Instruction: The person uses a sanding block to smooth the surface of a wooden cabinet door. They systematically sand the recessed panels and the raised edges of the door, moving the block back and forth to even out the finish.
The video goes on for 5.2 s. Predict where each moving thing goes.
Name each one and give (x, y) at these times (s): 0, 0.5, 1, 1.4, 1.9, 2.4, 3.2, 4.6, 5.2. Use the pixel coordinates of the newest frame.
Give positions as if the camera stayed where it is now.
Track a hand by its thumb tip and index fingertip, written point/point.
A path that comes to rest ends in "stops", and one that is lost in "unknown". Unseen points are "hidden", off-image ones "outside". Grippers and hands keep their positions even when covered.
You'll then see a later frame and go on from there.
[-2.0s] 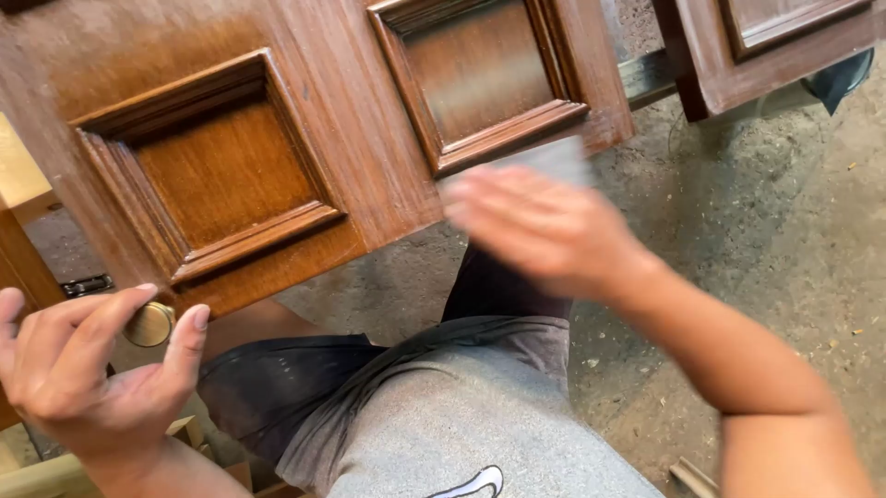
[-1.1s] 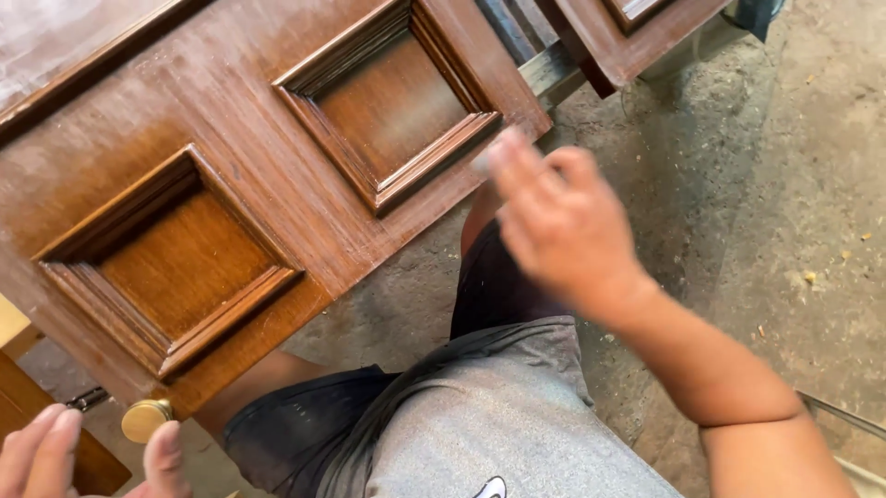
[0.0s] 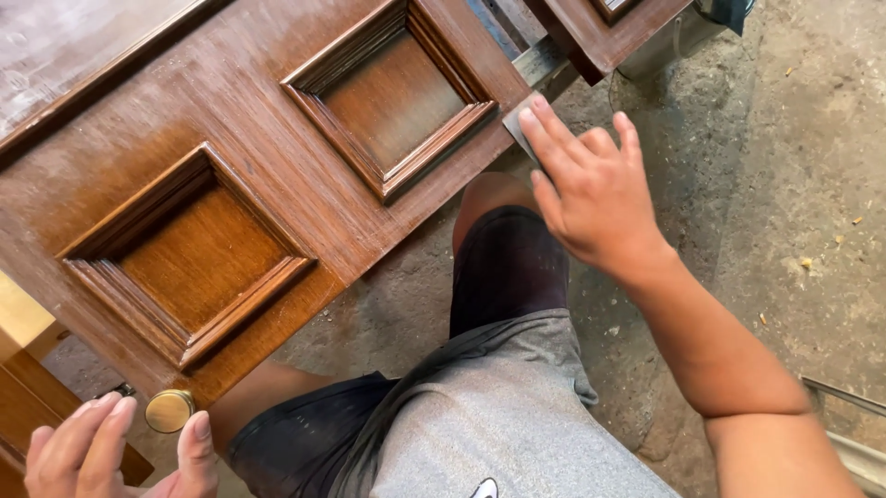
folded gray sandpaper: (522, 127) (518, 142) (508, 139) (551, 128) (346, 296) (322, 304) (336, 291) (403, 247) (431, 396)
left hand: (204, 416)/(129, 402) (201, 407)/(133, 402) (199, 411)/(131, 403) (178, 461)/(88, 461) (389, 415)/(391, 380) (366, 370)/(357, 348) (372, 366)/(363, 347) (358, 361)/(351, 344) (445, 429)/(422, 380)
right hand: (532, 172)/(525, 111) (542, 177)/(518, 122) (529, 177)/(509, 120) (596, 175)/(550, 130) (389, 327)/(330, 347) (376, 317)/(302, 359) (368, 318)/(307, 339) (433, 292)/(371, 299) (453, 372)/(444, 359)

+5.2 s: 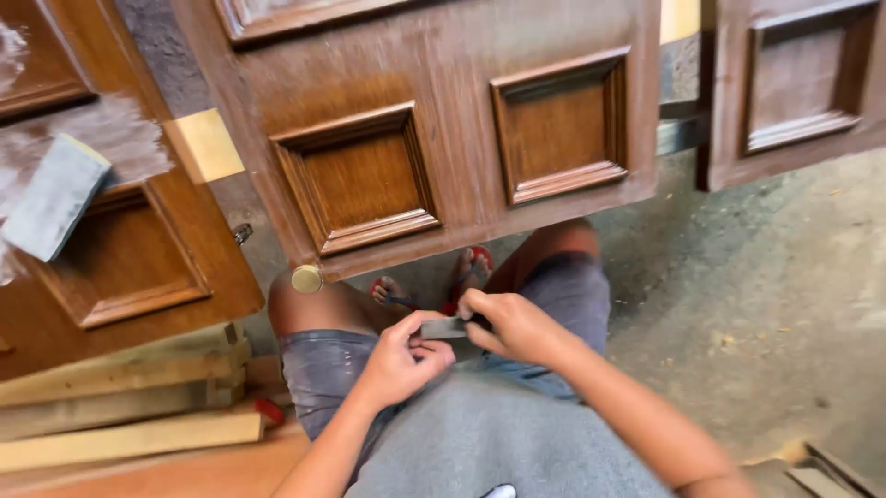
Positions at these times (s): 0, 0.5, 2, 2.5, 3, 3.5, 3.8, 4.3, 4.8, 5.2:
folded gray sandpaper: (444, 328) (463, 352) (418, 41) (406, 46) (312, 69) (296, 84) (418, 29) (338, 52) (364, 45) (321, 54)
left hand: (443, 351)/(441, 312) (456, 364)/(447, 355) (491, 363)/(451, 351) stops
right hand: (468, 321)/(467, 311) (466, 355)/(468, 309) (392, 57)/(446, 7) (377, 77)/(439, 18) (300, 99)/(306, 46) (294, 92)/(306, 60) (462, 126)/(409, 77) (397, 155)/(343, 82) (432, 152)/(367, 76) (394, 160)/(329, 80)

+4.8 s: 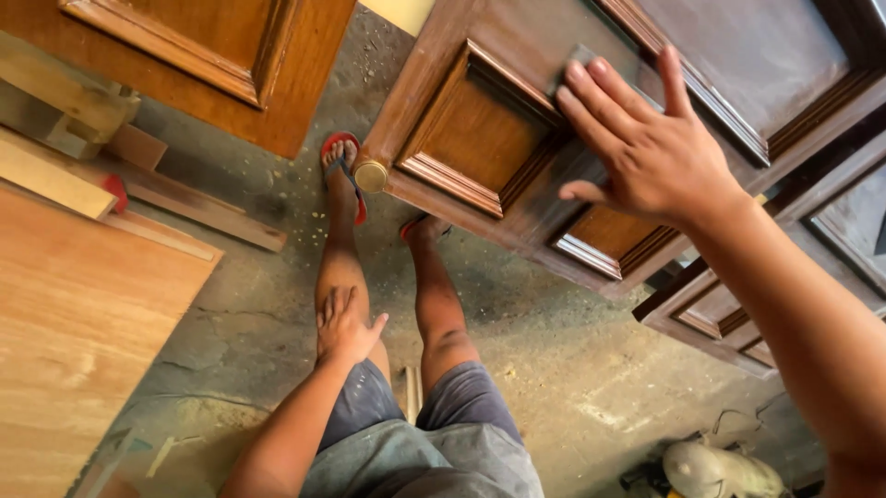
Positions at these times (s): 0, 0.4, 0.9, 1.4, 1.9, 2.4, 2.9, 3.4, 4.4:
folded gray sandpaper: (588, 76) (554, 44) (546, 46) (585, 72) (554, 66) (583, 78) (627, 90) (636, 83) (564, 278)
left hand: (384, 315)/(354, 285) (384, 315)/(353, 285) (384, 315)/(354, 285) (388, 315)/(356, 285) (389, 317)/(358, 288) (393, 316)/(365, 288) (393, 310)/(363, 280) (398, 309)/(367, 276) (594, 327)/(588, 249)
right hand: (556, 198)/(557, 89) (530, 180)/(527, 56) (531, 169)/(529, 35) (575, 187)/(568, 61) (551, 206)/(533, 82) (568, 201)/(550, 95) (600, 224)/(595, 103) (617, 216)/(605, 90) (554, 284)/(561, 269)

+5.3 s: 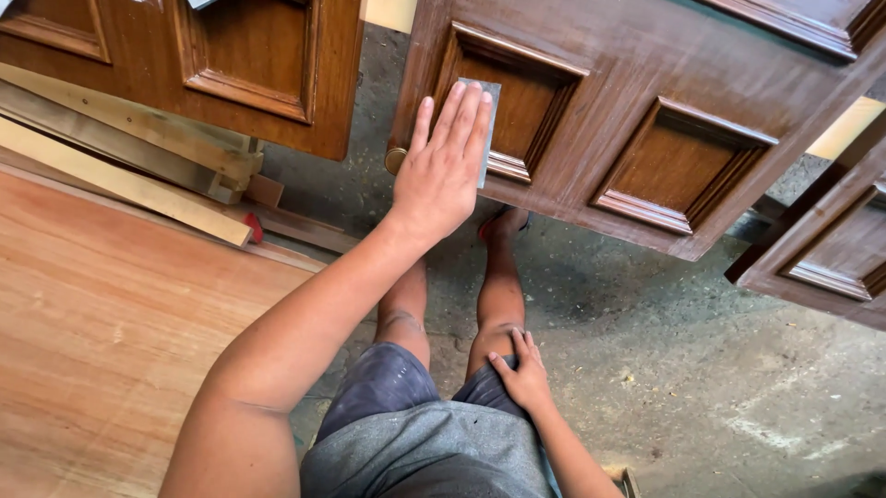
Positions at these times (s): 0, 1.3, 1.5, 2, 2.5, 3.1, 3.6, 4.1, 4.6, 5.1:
folded gray sandpaper: (483, 131) (494, 119) (499, 79) (495, 82) (520, 102) (522, 108) (482, 72) (518, 116) (521, 114) (507, 94)
left hand: (467, 147)/(488, 97) (473, 123)/(501, 76) (475, 123)/(501, 75) (465, 132)/(500, 79) (504, 154)/(544, 102) (503, 153)/(550, 97) (460, 124)/(502, 73) (507, 167)/(539, 118) (550, 167)/(548, 108) (530, 153)/(528, 95)
right hand: (491, 355)/(512, 329) (472, 338)/(488, 325) (480, 338)/(495, 324) (491, 337)/(503, 323) (497, 335)/(509, 323) (500, 335)/(510, 323) (499, 334)/(509, 323) (495, 333)/(506, 323) (490, 335)/(501, 324) (486, 333)/(498, 323)

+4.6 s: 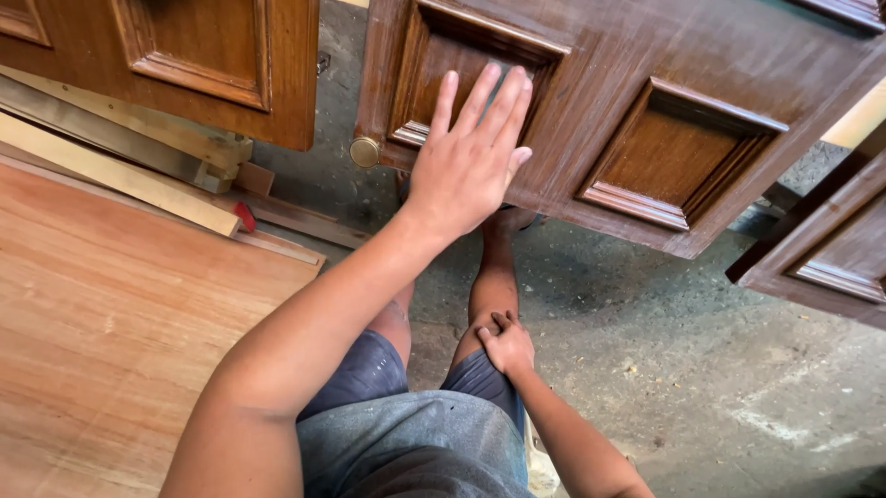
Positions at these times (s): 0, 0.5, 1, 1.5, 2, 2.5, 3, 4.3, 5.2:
folded gray sandpaper: (498, 90) (482, 66) (457, 74) (469, 193) (492, 79) (486, 93) (477, 117) (470, 85) (489, 98)
left hand: (532, 150)/(528, 82) (509, 134)/(505, 68) (483, 129)/(484, 71) (448, 229)/(458, 199) (410, 338)/(395, 293) (455, 333)/(428, 302) stops
right hand: (479, 326)/(492, 314) (475, 325)/(488, 313) (476, 325)/(490, 314) (459, 294)/(458, 273) (519, 128)/(503, 72) (530, 118)/(475, 104) (500, 153)/(448, 123) (484, 116)/(444, 68) (518, 133)/(473, 101)

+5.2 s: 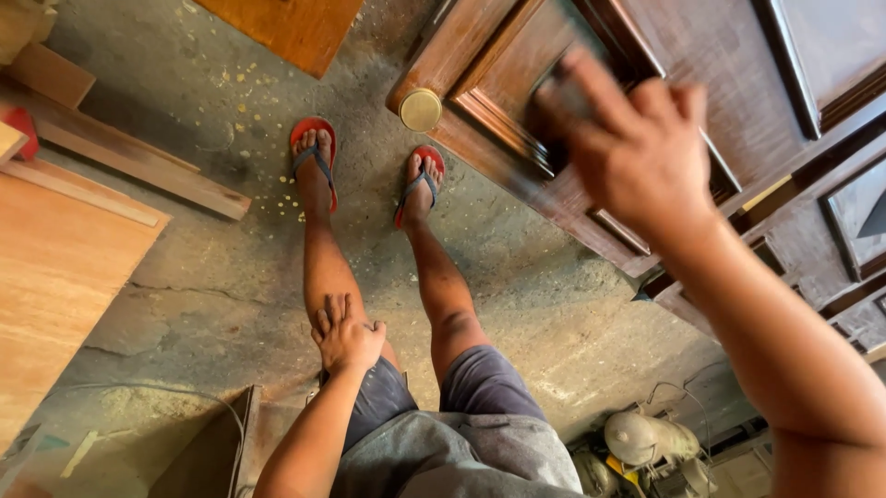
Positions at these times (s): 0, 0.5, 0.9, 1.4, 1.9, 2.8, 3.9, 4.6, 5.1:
folded gray sandpaper: (561, 94) (566, 74) (531, 91) (574, 234) (482, 254) (544, 106) (560, 120) (560, 124) (567, 46)
left hand: (378, 323)/(347, 292) (379, 321)/(347, 291) (376, 324)/(347, 292) (475, 295)/(472, 235) (508, 264)/(527, 185) (544, 121)/(535, 95) (561, 140)/(549, 113) (561, 135)/(545, 111) (561, 67)/(566, 26)
right hand: (577, 140)/(542, 91) (564, 115)/(540, 64) (526, 141)/(500, 90) (606, 249)/(588, 245) (531, 324)/(570, 278) (298, 315)/(311, 286) (315, 295)/(319, 281) (316, 298)/(315, 285) (309, 296)/(309, 286)

